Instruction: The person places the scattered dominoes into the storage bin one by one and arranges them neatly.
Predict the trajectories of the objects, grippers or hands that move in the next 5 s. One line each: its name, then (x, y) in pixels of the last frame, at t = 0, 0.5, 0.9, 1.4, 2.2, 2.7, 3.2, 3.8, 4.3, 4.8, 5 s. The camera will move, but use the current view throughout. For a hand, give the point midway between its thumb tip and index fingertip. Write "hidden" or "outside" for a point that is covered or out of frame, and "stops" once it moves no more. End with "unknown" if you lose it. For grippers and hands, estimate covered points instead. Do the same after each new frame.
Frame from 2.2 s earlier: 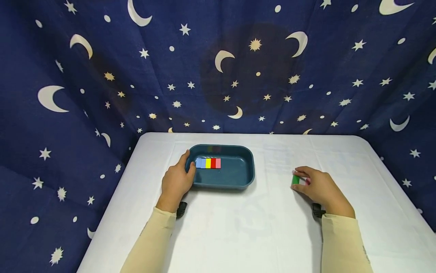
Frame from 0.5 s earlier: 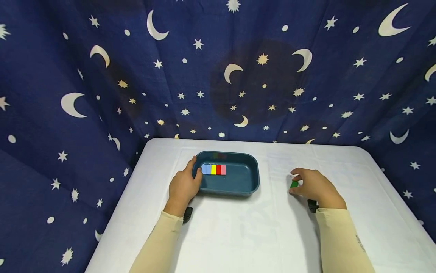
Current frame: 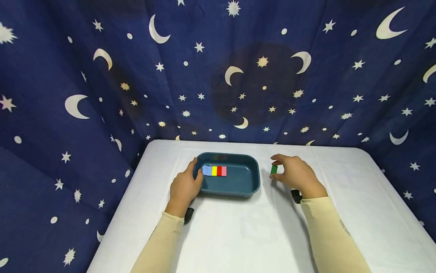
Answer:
dark green domino: (274, 170) (259, 162) (244, 160) (231, 162) (227, 167) (229, 170) stops
right hand: (279, 168) (263, 161) (248, 160) (235, 162) (229, 163) (231, 169) (233, 171) (235, 171) (234, 171) (234, 170) (238, 169)

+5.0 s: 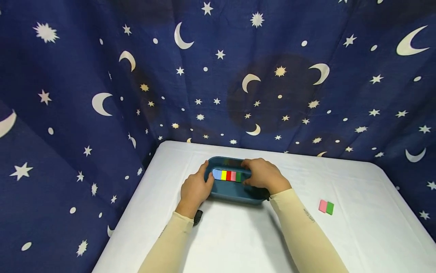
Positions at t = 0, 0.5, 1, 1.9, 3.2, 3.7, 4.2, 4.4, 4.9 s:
pink domino: (323, 206) (323, 206) (323, 206) (323, 206) (325, 204) (324, 204) (323, 203) (322, 203) (313, 201)
right hand: (250, 175) (268, 178) (286, 193) (295, 196) (335, 208) (336, 208) (334, 207) (333, 207) (324, 205)

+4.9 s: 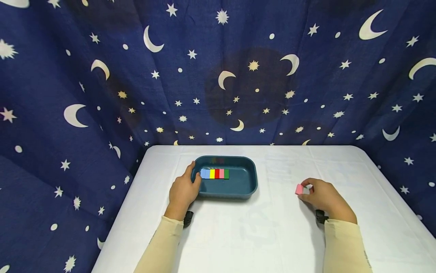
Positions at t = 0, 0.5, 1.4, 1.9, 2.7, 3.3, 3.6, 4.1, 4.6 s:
pink domino: (299, 190) (292, 189) (287, 188) (287, 189) (281, 185) (270, 178) (257, 174) (232, 163) (221, 158)
right hand: (308, 192) (300, 192) (295, 192) (295, 192) (290, 188) (278, 181) (267, 177) (240, 166) (229, 160)

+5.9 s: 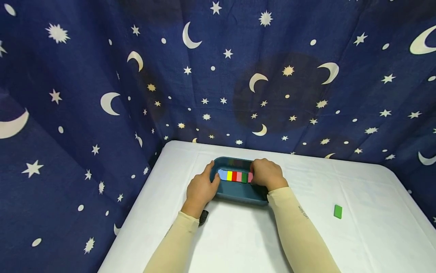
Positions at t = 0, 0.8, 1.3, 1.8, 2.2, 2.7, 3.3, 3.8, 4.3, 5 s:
right hand: (259, 179) (257, 181) (258, 174) (273, 181) (289, 194) (298, 197) (302, 199) (324, 203) (346, 211) (348, 213)

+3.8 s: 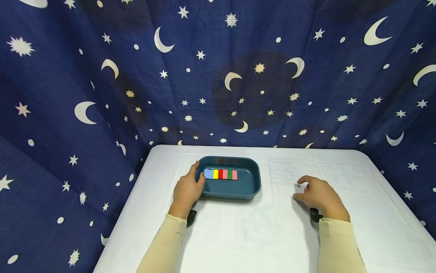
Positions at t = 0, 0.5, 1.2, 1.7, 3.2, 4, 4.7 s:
light green domino: (318, 197) (318, 197) (319, 197) (319, 197) (312, 193) (262, 163) (237, 171)
right hand: (304, 191) (324, 196) (326, 198) (327, 198) (319, 194) (269, 164) (243, 173)

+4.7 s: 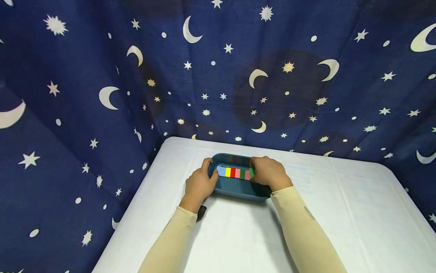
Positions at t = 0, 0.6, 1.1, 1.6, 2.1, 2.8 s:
right hand: (259, 174) (261, 178) (261, 178) (259, 178) (263, 171) (299, 182)

